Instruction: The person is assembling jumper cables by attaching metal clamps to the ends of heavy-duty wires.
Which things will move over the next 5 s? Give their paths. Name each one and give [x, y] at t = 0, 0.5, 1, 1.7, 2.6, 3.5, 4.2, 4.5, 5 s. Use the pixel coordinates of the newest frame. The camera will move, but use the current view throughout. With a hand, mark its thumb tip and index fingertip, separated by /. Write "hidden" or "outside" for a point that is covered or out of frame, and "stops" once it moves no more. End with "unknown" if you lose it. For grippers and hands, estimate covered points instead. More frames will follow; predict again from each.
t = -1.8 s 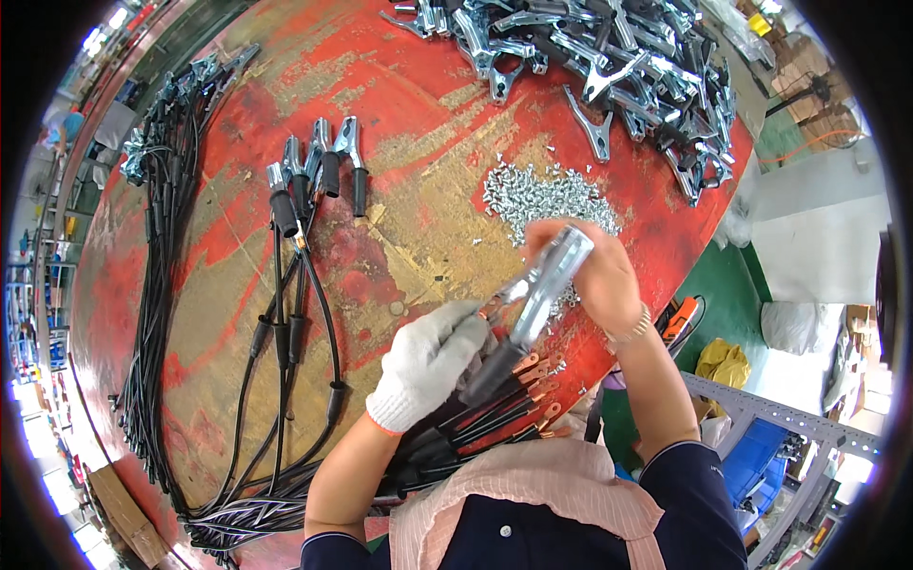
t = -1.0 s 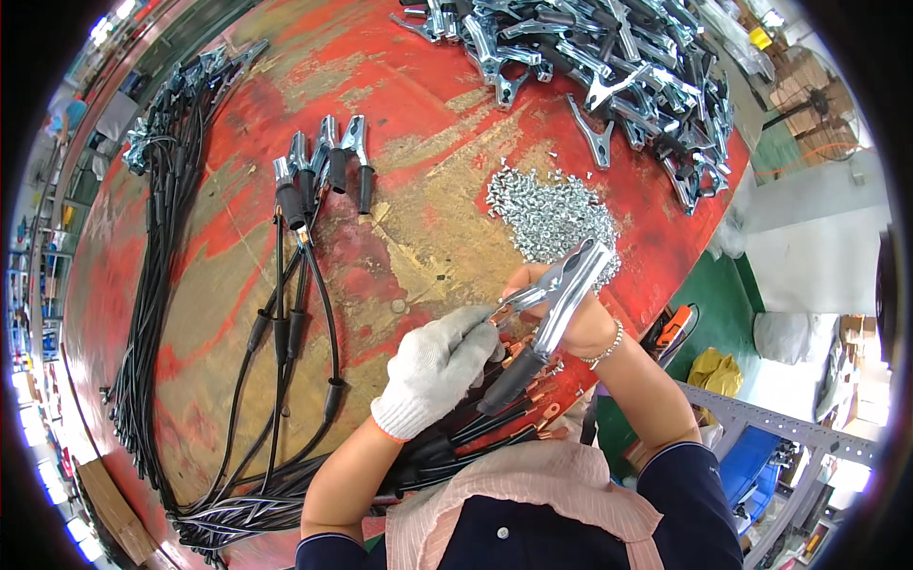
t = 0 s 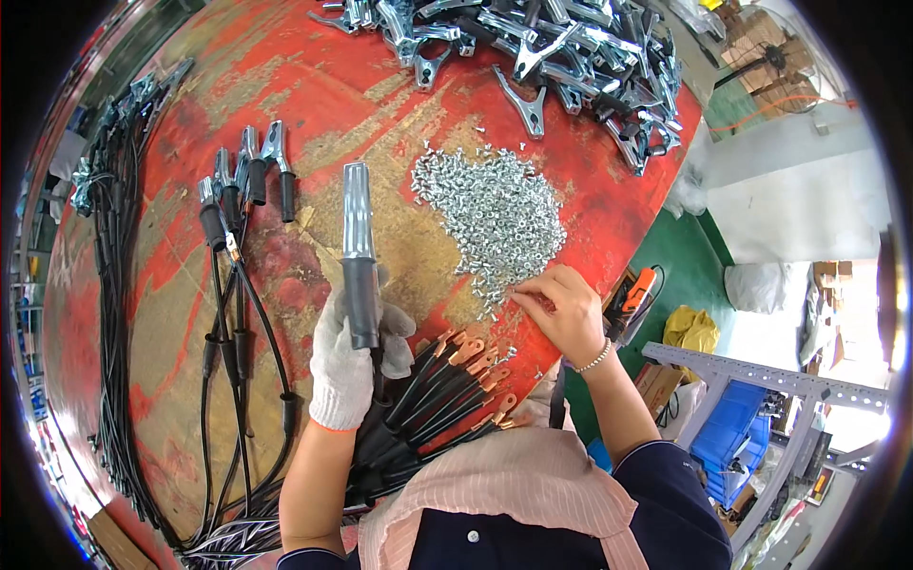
metal clamp with black grip: [358, 242] [406, 256] [415, 261] [415, 263] [415, 260] [417, 258] [247, 159] [241, 189] [241, 189]
metal clamp with black grip: [525, 105] [525, 105] [525, 105] [525, 105] [525, 105] [525, 105] [525, 105] [529, 108] [608, 235]
black cable with copper lug: [374, 413] [385, 417] hidden hidden hidden hidden [278, 384] [276, 370] [272, 342]
left hand: [367, 294]/[380, 276] [394, 305]/[402, 286] [406, 314]/[408, 283] [404, 316]/[404, 286] [405, 317]/[403, 285] [401, 323]/[396, 287] [246, 241]/[221, 225] [320, 326]/[307, 294] [329, 336]/[331, 323]
right hand: [520, 296]/[527, 288] [520, 294]/[526, 287] [420, 300]/[414, 286] [417, 299]/[414, 287] [412, 305]/[407, 286] [447, 320]/[430, 301] [526, 128]/[535, 102] [530, 121]/[541, 111] [607, 306]/[552, 252]

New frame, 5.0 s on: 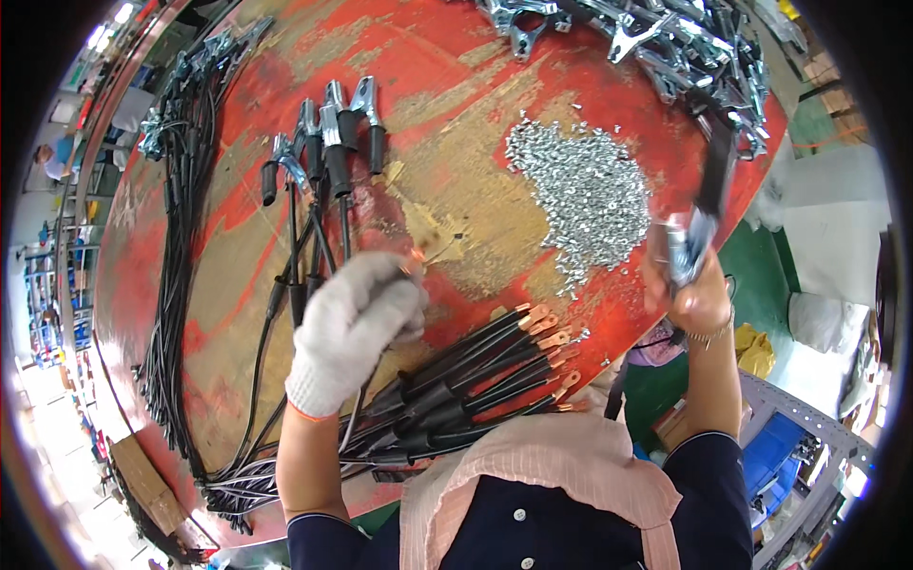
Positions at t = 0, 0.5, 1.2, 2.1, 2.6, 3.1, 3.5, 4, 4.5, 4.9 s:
metal clamp with black grip: [696, 228] [642, 219] [595, 303] [499, 232] [562, 271] [553, 269] [596, 294] [595, 297] [452, 210] [459, 211]
black cable with copper lug: [364, 392] [406, 383] [428, 413] [427, 385] [444, 397] [440, 398] [438, 414] [438, 414] [429, 383] [435, 377]
left hand: [407, 289]/[409, 276] [495, 278]/[495, 286] [512, 314]/[507, 307] [481, 272]/[494, 263] [496, 290]/[512, 284] [498, 288]/[507, 277] [516, 310]/[524, 297] [519, 315]/[525, 297] [464, 257]/[473, 241] [460, 258]/[474, 242]
right hand: [686, 301]/[638, 238] [651, 286]/[648, 231] [606, 323]/[593, 265] [565, 285]/[575, 272] [575, 273]/[586, 270] [577, 276]/[580, 267] [552, 289]/[550, 263] [559, 282]/[542, 284] [606, 278]/[604, 266] [598, 278]/[604, 271]

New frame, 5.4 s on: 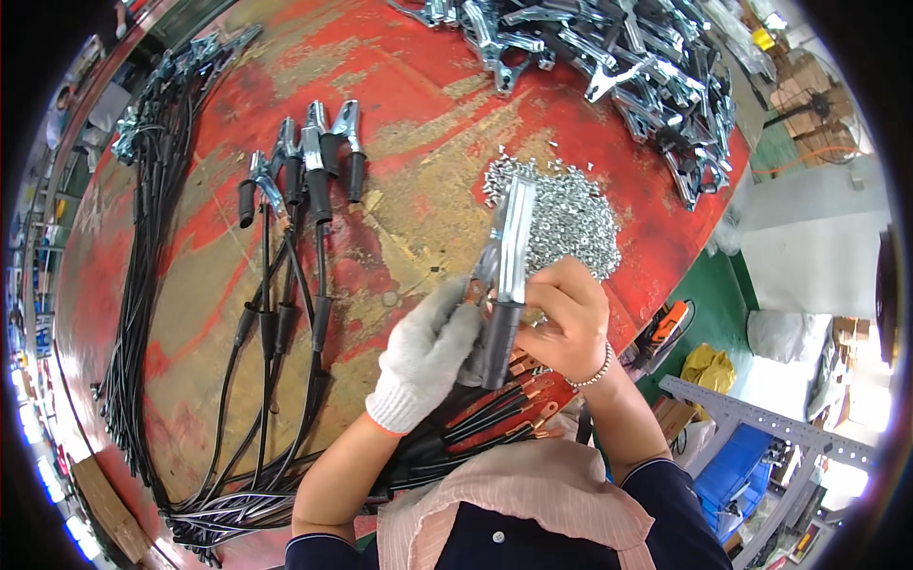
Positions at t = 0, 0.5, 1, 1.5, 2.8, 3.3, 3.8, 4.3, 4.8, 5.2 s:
metal clamp with black grip: [506, 271] [522, 268] [522, 271] [521, 268] [521, 275] [484, 277] [288, 174] [307, 170] stops
metal clamp with black grip: hidden hidden hidden hidden hidden hidden [721, 178] [712, 174] [730, 262] [713, 286]
black cable with copper lug: [421, 435] [430, 429] [429, 430] [427, 433] [429, 434] [357, 379] [309, 337] [328, 326] stops
left hand: [466, 309]/[475, 287] [478, 314]/[481, 287] [476, 314]/[483, 287] [475, 313]/[483, 288] [472, 316]/[478, 285] [444, 317]/[449, 290] [294, 253]/[270, 240] [443, 393]/[442, 373] [486, 412]/[487, 396] [314, 435]/[303, 417]
right hand: [501, 307]/[512, 296] [493, 297]/[487, 285] [490, 301]/[491, 285] [490, 300]/[491, 286] [495, 331]/[488, 295] [485, 337]/[506, 323] [709, 205]/[724, 185] [715, 188]/[719, 168] [724, 279]/[713, 256] [715, 314]/[690, 280]

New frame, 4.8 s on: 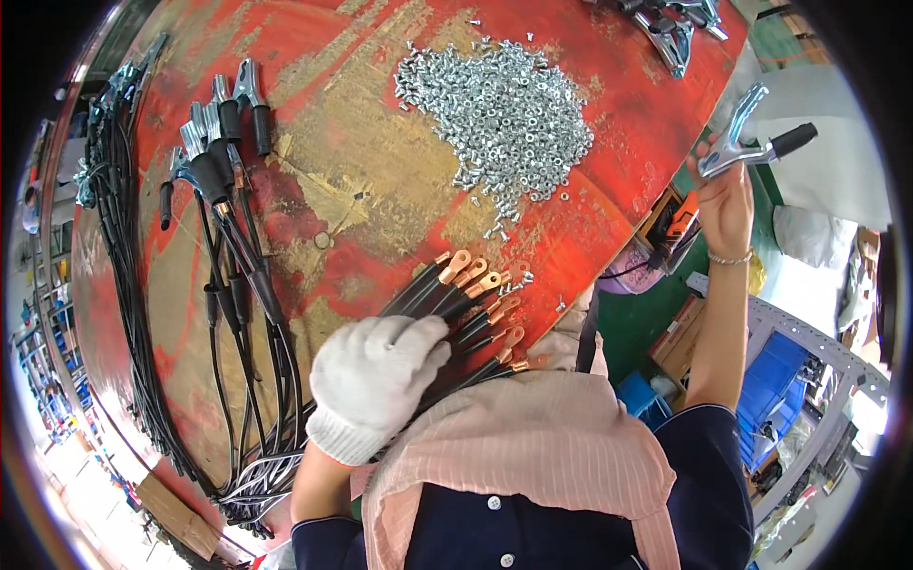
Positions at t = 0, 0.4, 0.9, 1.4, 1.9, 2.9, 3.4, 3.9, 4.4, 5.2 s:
metal clamp with black grip: [742, 142] [725, 172] [718, 202] [697, 215] [616, 200] [509, 249] [456, 211] [472, 229] [543, 272] [316, 170]
black cable with copper lug: hidden hidden [388, 419] [370, 398] [283, 371] [290, 371] [308, 386] stops
left hand: [440, 351]/[436, 333] [278, 401]/[266, 384] [415, 439]/[412, 413] [343, 418]/[334, 407] [345, 241]/[347, 230] [414, 262]/[409, 270] [399, 248]/[407, 221] [400, 255]/[414, 235] [441, 285]/[452, 269] [344, 213]/[372, 199]
right hand: [738, 164]/[720, 134] [731, 208]/[695, 165] [722, 241]/[685, 168] [698, 247]/[668, 190] [664, 218]/[629, 173] [523, 278]/[533, 193] [553, 264]/[571, 173] [559, 297]/[570, 294] [474, 227]/[467, 244] [577, 208]/[584, 197]

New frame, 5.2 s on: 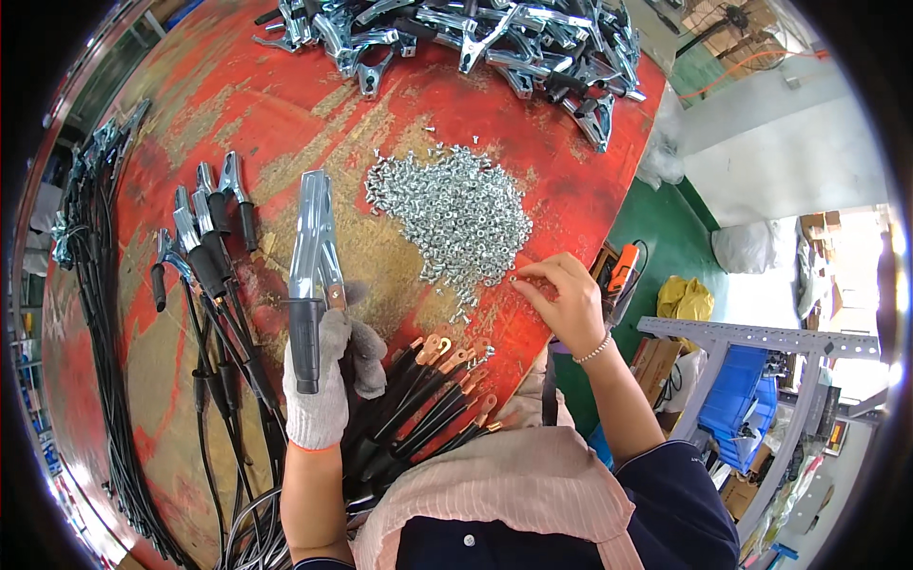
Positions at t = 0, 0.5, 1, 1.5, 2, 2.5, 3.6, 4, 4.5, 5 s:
metal clamp with black grip: [311, 271] [438, 287] [452, 282] [450, 281] [446, 281] [443, 278] [269, 225] [284, 218] stops
metal clamp with black grip: hidden hidden hidden hidden hidden hidden hidden [610, 135] [675, 181] [639, 220]
black cable with copper lug: [313, 463] [315, 462] [310, 459] [310, 457] [311, 458] [312, 460] [288, 373] [288, 446] stops
left hand: [338, 309]/[355, 295] [394, 340]/[398, 309] [398, 344]/[395, 311] [396, 342]/[396, 311] [394, 343]/[394, 310] [392, 340]/[395, 311] [251, 293]/[231, 270] [366, 381]/[358, 367] [404, 363]/[392, 347] [458, 467]/[456, 443]
right hand: [523, 284]/[528, 274] [444, 325]/[446, 312] [413, 326]/[404, 313] [408, 325]/[401, 311] [401, 329]/[398, 311] [417, 338]/[413, 319] [614, 125]/[609, 101] [623, 141]/[621, 109] [651, 197]/[651, 182] [618, 256]/[614, 227]

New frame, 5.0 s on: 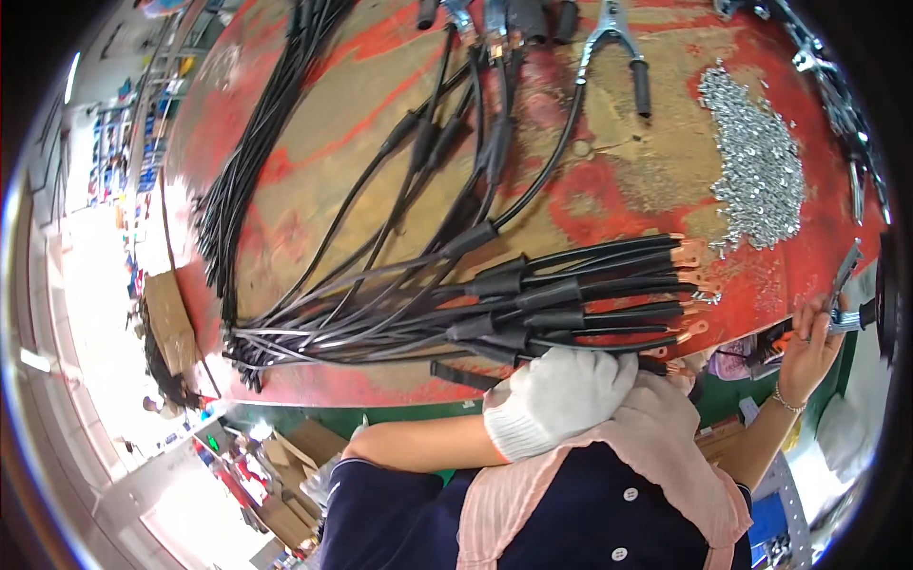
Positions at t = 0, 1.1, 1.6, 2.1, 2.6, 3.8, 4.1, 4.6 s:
metal clamp with black grip: [852, 302] [811, 284] [793, 268] [749, 252] [753, 268] [747, 265] [749, 270] [645, 112]
black cable with copper lug: hidden [547, 293] [513, 243] [534, 302] [533, 306] [510, 263] [508, 259] [562, 273]
left hand: [604, 381]/[622, 357] [619, 243]/[614, 228] [619, 186]/[621, 210] [651, 241]/[643, 239] [657, 241]/[647, 246] [675, 236]/[677, 231] [672, 238]/[679, 216] [656, 159]/[657, 161]
right hand: [823, 315]/[833, 289] [822, 303]/[799, 252] [813, 305]/[804, 263] [775, 253]/[765, 217] [765, 293]/[762, 239] [701, 230]/[704, 211] [715, 241]/[698, 228] [751, 264]/[757, 255]

